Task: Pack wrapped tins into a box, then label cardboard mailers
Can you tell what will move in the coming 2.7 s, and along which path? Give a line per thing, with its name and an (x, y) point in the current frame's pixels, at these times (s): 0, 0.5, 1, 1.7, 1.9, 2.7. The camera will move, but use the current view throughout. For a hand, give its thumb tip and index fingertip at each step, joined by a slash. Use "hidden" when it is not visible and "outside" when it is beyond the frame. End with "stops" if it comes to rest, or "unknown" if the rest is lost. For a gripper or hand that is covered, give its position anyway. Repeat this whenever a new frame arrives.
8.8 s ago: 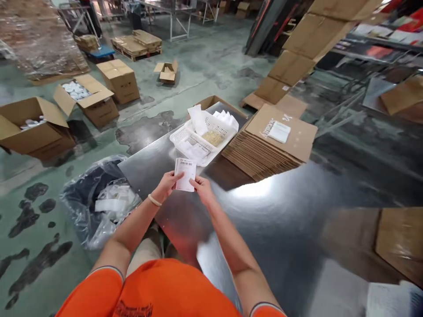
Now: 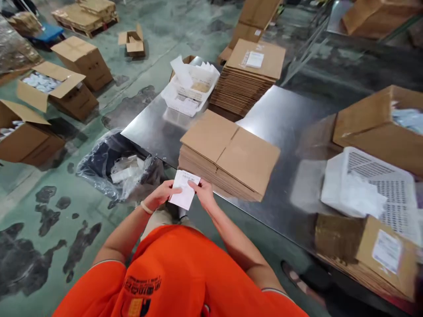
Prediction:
strip of white shipping labels: (184, 189) (221, 206) (244, 190) (210, 196) (200, 203) (204, 209)
left hand: (183, 191)/(186, 187) (205, 196)/(212, 206) (204, 198)/(215, 202) (190, 209)/(190, 205) (189, 202)/(187, 191) (201, 196)/(196, 195)
right hand: (187, 182)/(189, 182) (260, 200)/(254, 211) (313, 172)/(302, 187) (249, 186)/(246, 192) (222, 192)/(219, 195) (212, 208)/(211, 210)

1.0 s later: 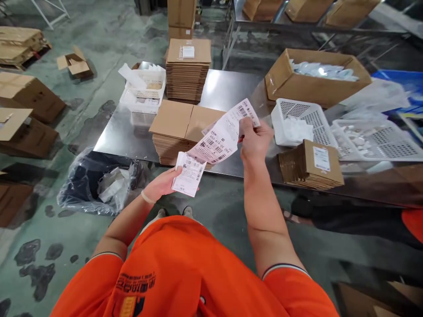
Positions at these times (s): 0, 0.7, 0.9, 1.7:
strip of white shipping labels: (210, 148) (191, 168) (185, 176) (190, 180)
left hand: (184, 167)/(195, 170) (181, 187)/(181, 186) (179, 184)/(175, 177) (184, 170)/(180, 171)
right hand: (244, 114)/(244, 129) (213, 143)/(213, 150) (198, 160)/(198, 164) (196, 175)/(197, 179)

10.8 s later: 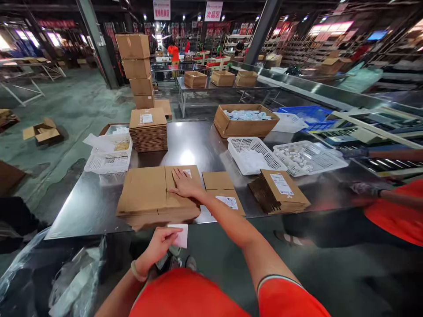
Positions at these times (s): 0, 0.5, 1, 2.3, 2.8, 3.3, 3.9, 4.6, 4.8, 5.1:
strip of white shipping labels: hidden (167, 226) (176, 231) (154, 246) (166, 243) (173, 241) (178, 231) (175, 252) (175, 237) (172, 234)
flat brown cardboard mailer: (161, 188) (168, 184) (230, 188) (226, 192) stops
white shipping label: (185, 176) (188, 176) (239, 195) (233, 199) stops
white shipping label: hidden hidden hidden hidden hidden (173, 234) (180, 222) (179, 185) (181, 180) (180, 184)
right hand: (168, 185)/(174, 170) (201, 172)/(205, 176) (228, 203)/(233, 200) (173, 271)/(172, 269) (169, 242)/(173, 235) (175, 236)/(177, 229) (188, 203)/(187, 205) (176, 172)/(182, 157) (160, 189)/(167, 172) (193, 171)/(195, 168)

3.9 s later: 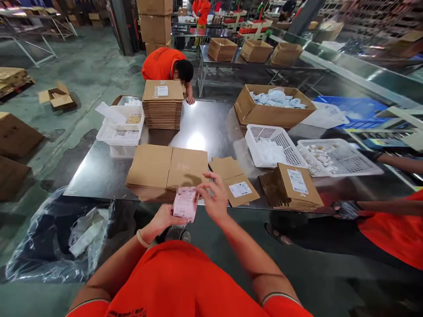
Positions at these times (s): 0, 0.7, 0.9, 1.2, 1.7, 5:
strip of white shipping labels: (183, 209) (177, 226) (180, 214) (177, 211) (172, 204) (127, 214)
flat brown cardboard mailer: (169, 167) (169, 167) (169, 167) (169, 167) hidden (207, 170)
white shipping label: (186, 202) (189, 167) (191, 162) (189, 166) hidden (212, 176)
left hand: (189, 221)/(188, 213) (178, 238)/(183, 223) (181, 209)/(184, 203) unknown
right hand: (198, 184)/(196, 187) (188, 154)/(197, 138) (169, 168)/(178, 152) (205, 154)/(208, 152) unknown

